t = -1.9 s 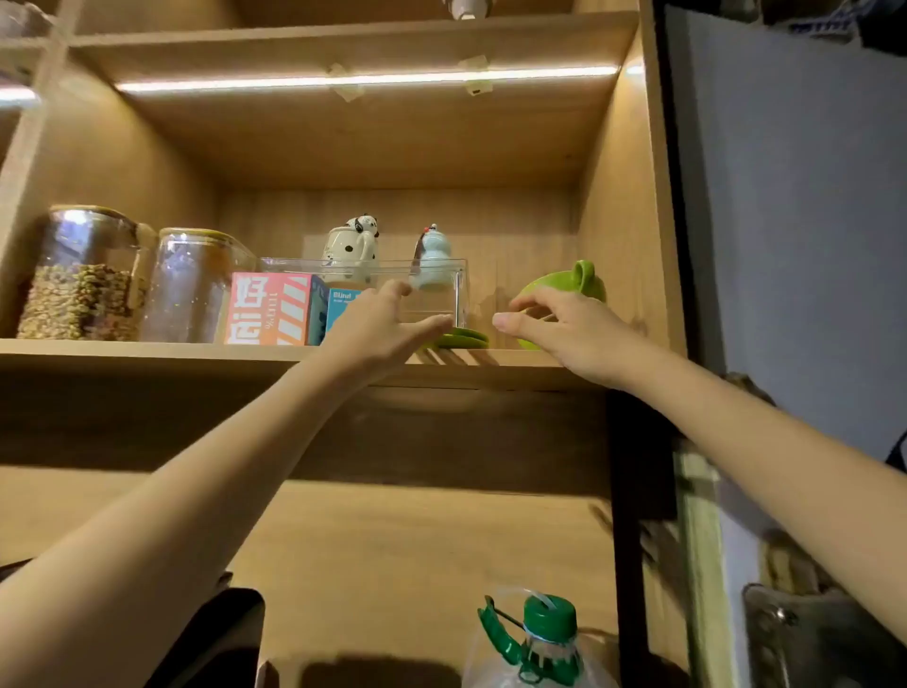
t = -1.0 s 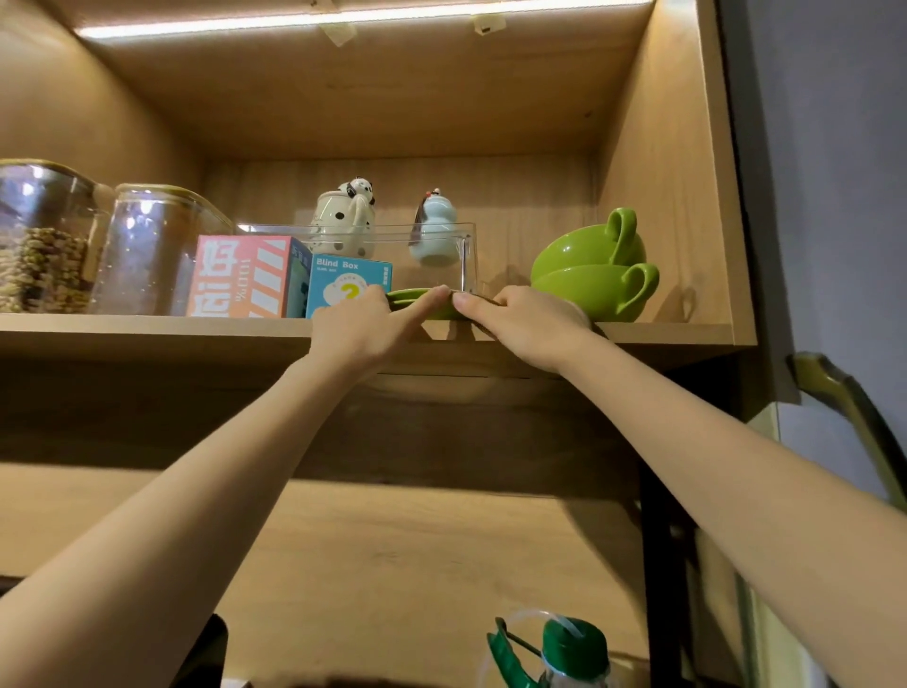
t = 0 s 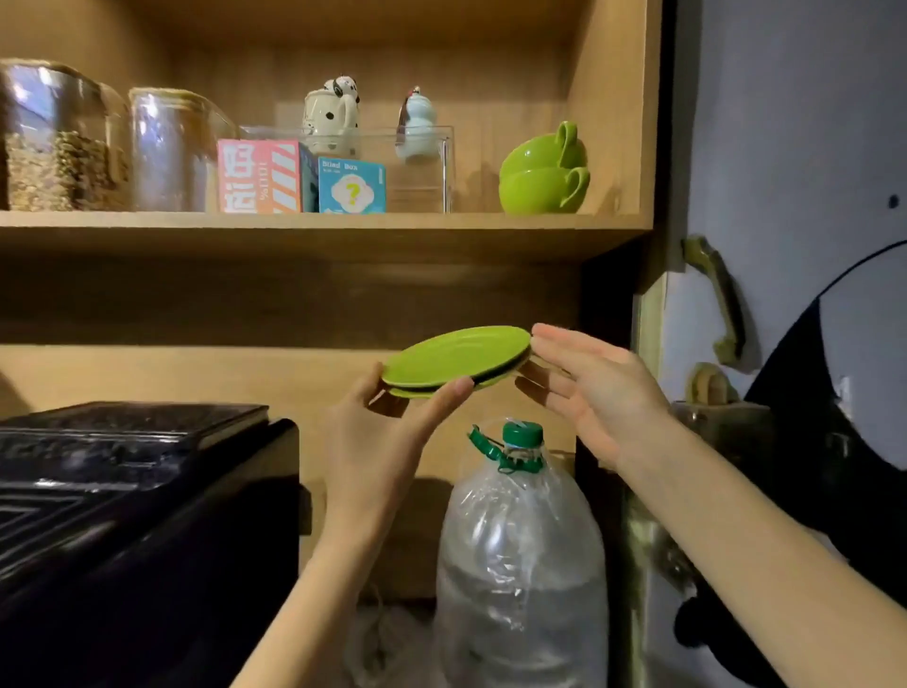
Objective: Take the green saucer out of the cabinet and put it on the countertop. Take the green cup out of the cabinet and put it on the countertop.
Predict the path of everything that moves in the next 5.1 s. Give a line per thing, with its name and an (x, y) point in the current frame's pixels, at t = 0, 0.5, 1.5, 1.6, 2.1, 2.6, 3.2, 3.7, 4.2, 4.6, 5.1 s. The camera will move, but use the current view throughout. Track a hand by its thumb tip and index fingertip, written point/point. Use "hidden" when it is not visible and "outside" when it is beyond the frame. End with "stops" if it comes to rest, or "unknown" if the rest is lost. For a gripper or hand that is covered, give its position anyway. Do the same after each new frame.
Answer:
green saucer: (456, 355) outside outside outside outside outside stops
green saucer: (459, 380) outside outside outside outside outside stops
left hand: (473, 389)/(443, 376) outside/(369, 654) outside outside outside outside outside (539, 506)/(536, 474) (550, 249)/(539, 219) (554, 179)/(521, 134) (560, 174)/(496, 188)
right hand: (528, 348)/(525, 328) outside/(513, 672) outside outside outside outside outside (540, 521)/(537, 459) (567, 270)/(570, 223) (582, 175)/(600, 135) (566, 163)/(585, 171)

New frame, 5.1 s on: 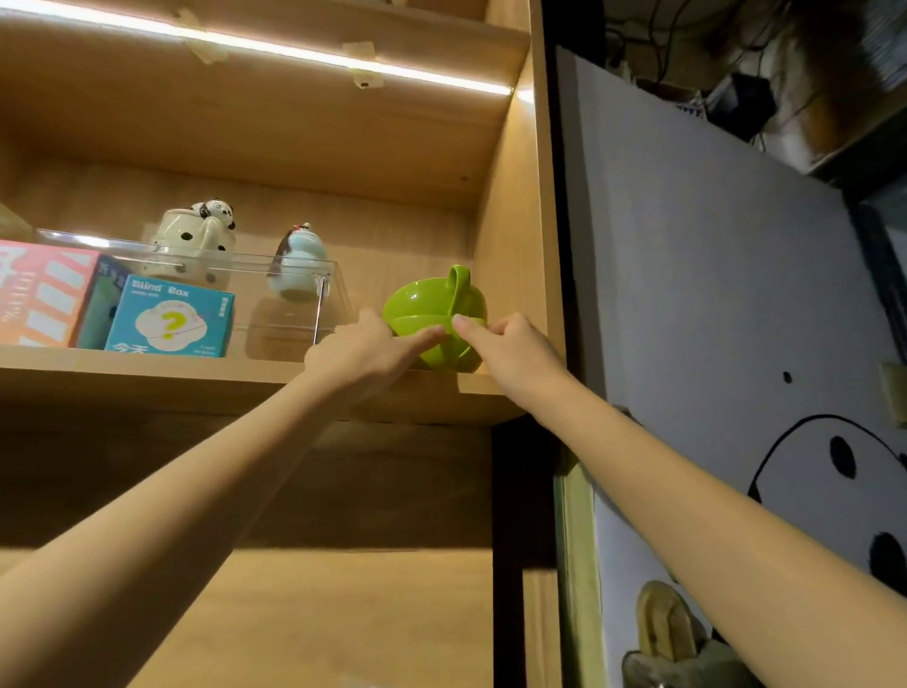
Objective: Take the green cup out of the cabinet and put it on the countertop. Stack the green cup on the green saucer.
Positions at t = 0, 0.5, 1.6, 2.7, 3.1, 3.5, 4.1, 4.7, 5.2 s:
green cup: (434, 301) (432, 294) (393, 556) hidden hidden hidden hidden hidden hidden
green cup: (438, 345) (435, 339) (387, 676) hidden hidden hidden hidden hidden hidden
left hand: (451, 321)/(378, 331) (461, 322)/(426, 358) outside/(379, 587) unknown
right hand: (458, 309)/(485, 321) (455, 306)/(450, 347) outside unknown

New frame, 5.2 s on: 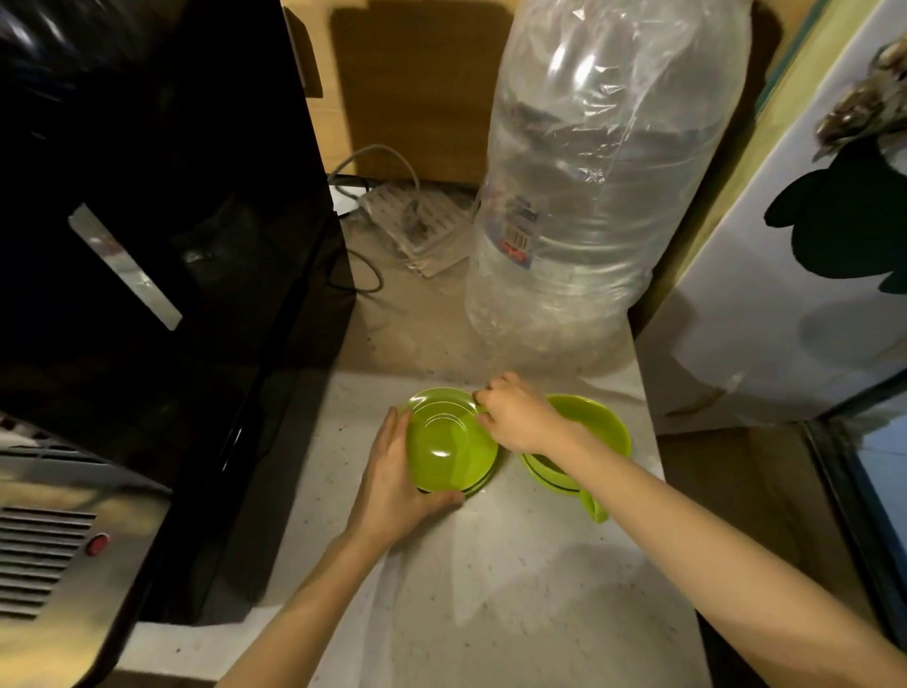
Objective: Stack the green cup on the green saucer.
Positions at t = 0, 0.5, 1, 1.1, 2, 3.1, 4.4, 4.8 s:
green saucer: (449, 440) (440, 437) (420, 523) (423, 544) (440, 547) (432, 551) stops
green cup: (585, 433) (585, 433) (585, 433) (585, 433) (585, 433) (570, 436) (450, 405) (448, 415)
left hand: (469, 498)/(410, 402) (453, 510)/(402, 404) (418, 632)/(389, 481) (416, 665)/(395, 503) (428, 650)/(417, 512) (576, 484)/(537, 410) (454, 464)/(404, 387) (450, 470)/(407, 396)
right hand: (480, 411)/(486, 405) (491, 401)/(470, 408) (489, 494)/(475, 499) (492, 522)/(483, 524) (502, 527)/(490, 515) (625, 456)/(620, 427) (491, 420)/(479, 402) (488, 426)/(483, 409)

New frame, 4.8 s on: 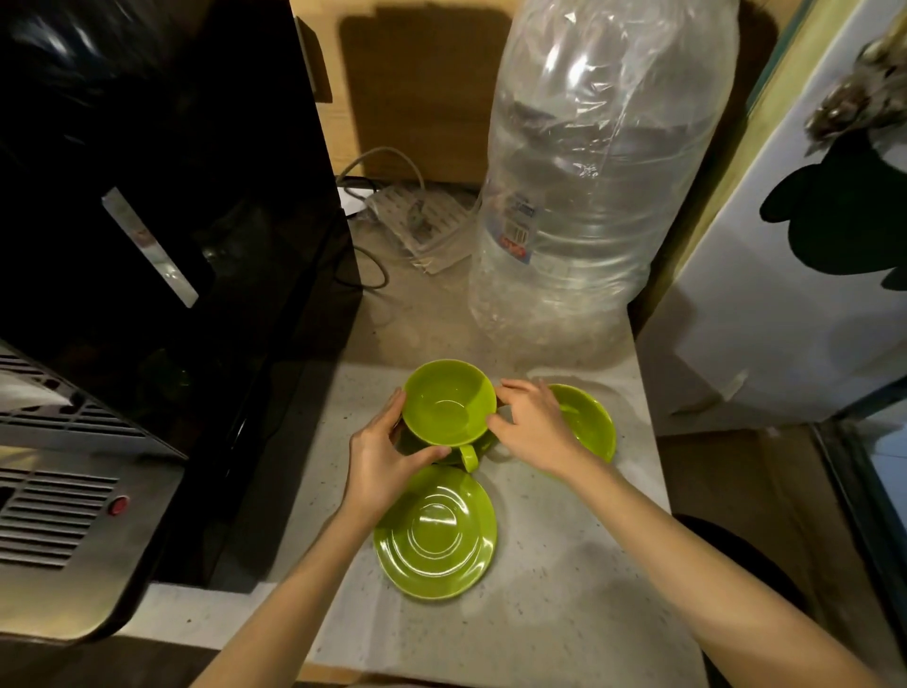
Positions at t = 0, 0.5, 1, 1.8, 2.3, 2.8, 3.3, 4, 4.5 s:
green saucer: (435, 531) (435, 531) (435, 531) (435, 531) (435, 531) (435, 531) (435, 531) (440, 556) (440, 558)
green cup: (578, 424) (578, 424) (564, 432) (569, 422) (459, 472) (435, 521) stops
left hand: (450, 454)/(409, 383) (468, 443)/(417, 366) (577, 477)/(523, 419) (530, 439)/(520, 409) (414, 504)/(414, 466) (396, 554)/(392, 516) (396, 549)/(392, 514) (379, 540)/(389, 568) (390, 555)/(395, 564)
right hand: (488, 413)/(482, 398) (509, 395)/(512, 365) (607, 428)/(607, 411) (622, 428)/(606, 408) (517, 470)/(501, 441) (487, 516)/(472, 489) (485, 512)/(472, 486) (488, 504)/(487, 533) (488, 529)/(491, 531)

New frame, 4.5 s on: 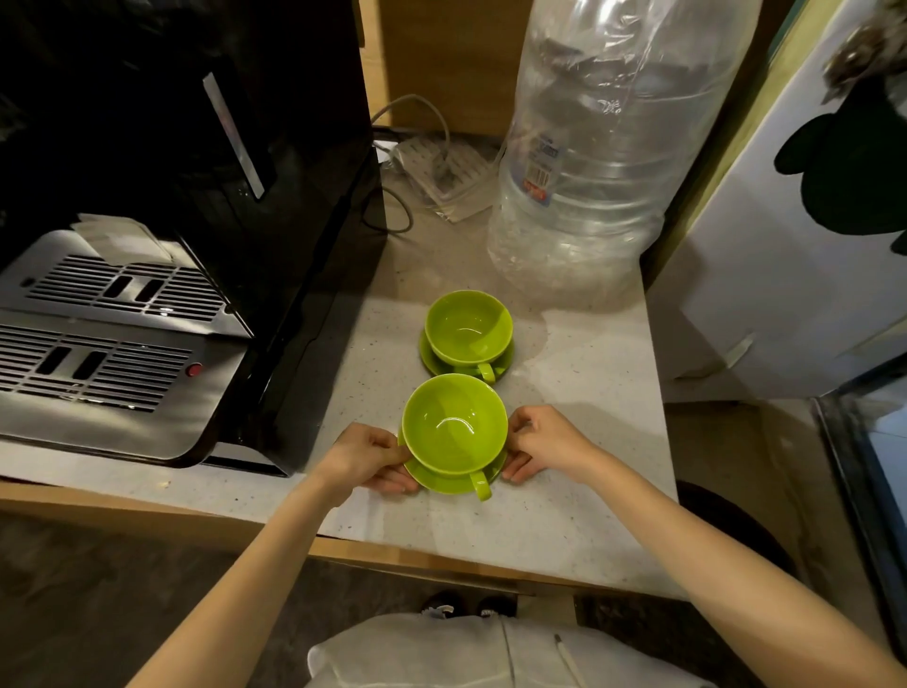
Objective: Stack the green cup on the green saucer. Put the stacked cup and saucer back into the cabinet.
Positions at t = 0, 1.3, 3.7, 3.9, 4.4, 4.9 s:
green saucer: (453, 475) outside hidden hidden hidden hidden
green cup: (455, 424) outside hidden hidden hidden hidden
left hand: (413, 454)/(416, 465) outside unknown
right hand: (500, 441)/(504, 441) outside unknown

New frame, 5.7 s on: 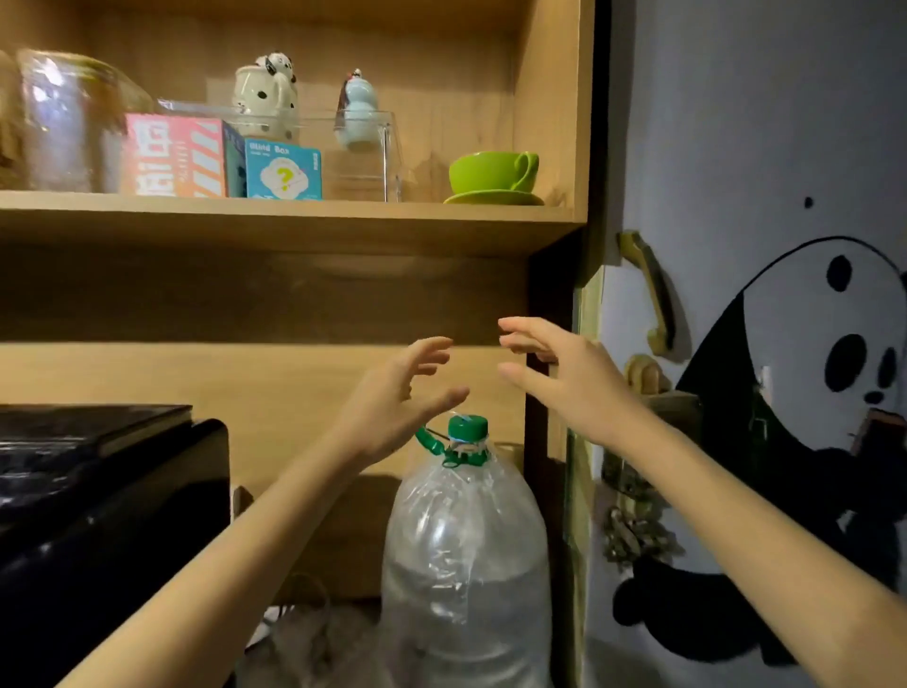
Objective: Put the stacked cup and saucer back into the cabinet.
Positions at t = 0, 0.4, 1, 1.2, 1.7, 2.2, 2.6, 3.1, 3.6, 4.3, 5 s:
green saucer: hidden hidden outside outside outside outside outside (381, 431) (390, 233) (365, 167) (366, 187)
green cup: hidden outside outside outside outside outside (367, 663) (387, 386) (391, 212) (369, 136) (368, 161)
left hand: (470, 388)/(459, 338) outside/(403, 597) outside outside outside outside outside (332, 415)/(335, 430) (334, 232)/(344, 238) (324, 163)/(326, 167) (330, 182)/(321, 185)
right hand: (494, 364)/(493, 314) (451, 661)/(451, 582) outside outside outside outside outside/(429, 681) (448, 407)/(445, 423) (457, 241)/(453, 244) (430, 172)/(423, 170) (428, 191)/(420, 194)

